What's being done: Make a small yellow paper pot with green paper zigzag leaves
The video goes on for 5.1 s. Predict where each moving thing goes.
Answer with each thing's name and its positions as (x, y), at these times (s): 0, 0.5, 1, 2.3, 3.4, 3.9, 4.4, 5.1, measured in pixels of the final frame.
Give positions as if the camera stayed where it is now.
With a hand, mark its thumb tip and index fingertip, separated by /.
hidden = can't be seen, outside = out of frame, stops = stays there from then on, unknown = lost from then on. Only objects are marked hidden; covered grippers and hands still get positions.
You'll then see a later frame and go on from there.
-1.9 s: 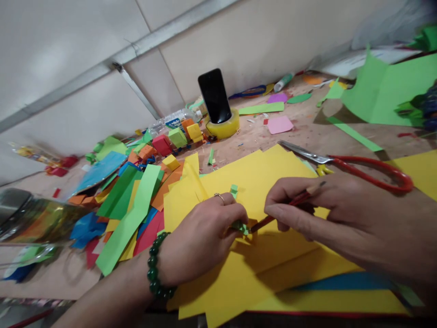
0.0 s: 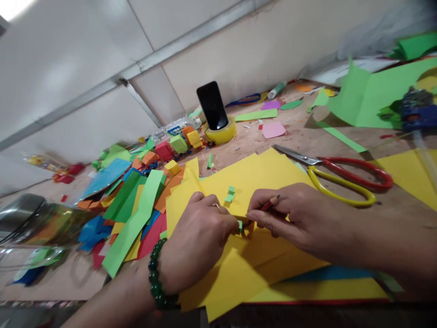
red pencil: (264, 208) (278, 201) (267, 210) (316, 128) (272, 201) (268, 200) (268, 206) (268, 215)
small yellow paper pot: (244, 229) (243, 231) (242, 228) (243, 239) (240, 229) (241, 228) (246, 229) (246, 230)
long green paper zigzag: (240, 226) (242, 228) (242, 230) (242, 234) (231, 227) (231, 229) stops
left hand: (232, 225)/(236, 238) (238, 235)/(242, 243) (262, 275)/(246, 238) (247, 264)/(245, 230) (236, 243)/(236, 221) (241, 237)/(242, 220) (243, 239)/(244, 227) (238, 235)/(242, 231)
right hand: (250, 214)/(261, 228) (262, 200)/(277, 223) (256, 211)/(264, 226) (322, 113)/(317, 123) (260, 200)/(273, 224) (254, 203)/(265, 224) (252, 212)/(260, 227) (255, 216)/(254, 227)

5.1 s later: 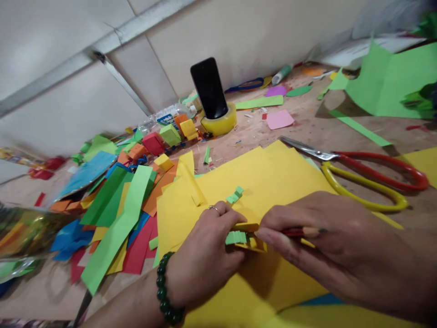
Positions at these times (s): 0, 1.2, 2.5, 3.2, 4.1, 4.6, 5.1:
red pencil: (288, 233) (287, 227) (254, 172) stops
small yellow paper pot: (250, 238) (250, 237) (243, 242) (236, 211) (216, 218) (218, 213) (218, 212)
long green paper zigzag: (236, 238) (237, 238) (229, 237) (252, 209) (234, 213) stops
left hand: (241, 244)/(246, 239) (241, 246)/(249, 238) (185, 212)/(197, 191) (226, 231)/(237, 185) (218, 216)/(221, 210) (230, 233)/(227, 204) (226, 237)/(224, 204)
right hand: (268, 232)/(264, 243) (264, 229)/(270, 245) (256, 260)/(233, 207) (239, 224)/(228, 187) (238, 219)/(232, 214) (238, 223)/(236, 217) (240, 220)/(232, 201)

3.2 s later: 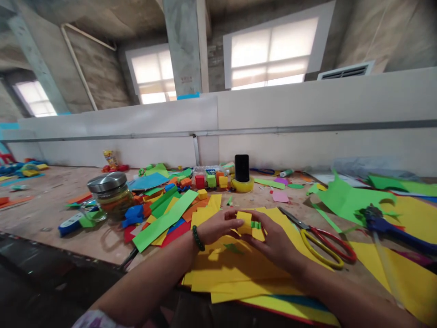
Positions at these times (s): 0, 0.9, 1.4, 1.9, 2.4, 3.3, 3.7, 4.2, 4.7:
small yellow paper pot: (247, 224) (235, 228) (236, 227) (237, 226) (243, 222) (246, 228) (247, 231) (250, 240) (253, 240)
long green paper zigzag: (255, 225) (245, 228) (244, 232) (245, 230) (246, 220) (247, 232) (248, 236) (256, 248) (255, 241)
left hand: (245, 222)/(250, 214) (240, 221)/(238, 226) (243, 231)/(242, 224) (241, 232)/(241, 222) (237, 230)/(237, 212) (245, 243)/(242, 219) (248, 247)/(256, 218) (254, 257)/(262, 220) (253, 258)/(261, 220)
right hand: (246, 235)/(246, 212) (246, 234)/(243, 231) (245, 240)/(243, 238) (246, 238)/(243, 227) (253, 229)/(250, 214) (253, 241)/(251, 217) (265, 242)/(259, 229) (255, 235)/(257, 238) (258, 237)/(257, 239)

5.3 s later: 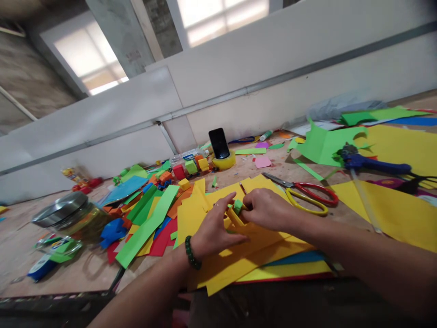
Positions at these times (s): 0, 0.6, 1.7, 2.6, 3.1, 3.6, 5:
small yellow paper pot: (236, 215) (234, 212) (232, 204) (232, 206) (234, 206) (234, 207) (238, 214)
long green paper zigzag: (238, 207) (235, 204) (236, 198) (238, 204) (232, 204) (245, 211) (247, 215)
left hand: (248, 239)/(237, 194) (244, 226)/(239, 203) (239, 218)/(230, 191) (238, 217)/(228, 198) (237, 216)/(226, 198) (230, 211)/(233, 192) (235, 227)/(238, 200)
right hand: (246, 211)/(250, 219) (247, 203)/(239, 193) (241, 206)/(246, 214) (245, 207)/(245, 212) (238, 216)/(233, 203) (237, 226)/(246, 217) (241, 214)/(238, 213)

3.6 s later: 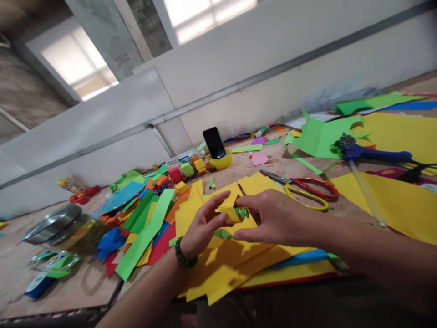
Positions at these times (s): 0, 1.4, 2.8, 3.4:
small yellow paper pot: (231, 210) (235, 218) (234, 221) (229, 214)
long green paper zigzag: (242, 213) (244, 218) hidden (229, 221)
left hand: (226, 215)/(229, 194) (232, 232)/(234, 202) (236, 229)/(238, 207) (224, 214)/(232, 199)
right hand: (234, 231)/(243, 220) (237, 217)/(234, 217) (232, 220)/(233, 216) (243, 227)/(223, 201)

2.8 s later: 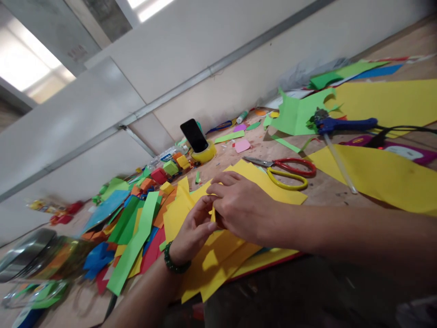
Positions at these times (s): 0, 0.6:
left hand: (218, 223)/(219, 201) (205, 210)/(213, 193)
right hand: (216, 214)/(217, 210) (223, 221)/(199, 198)

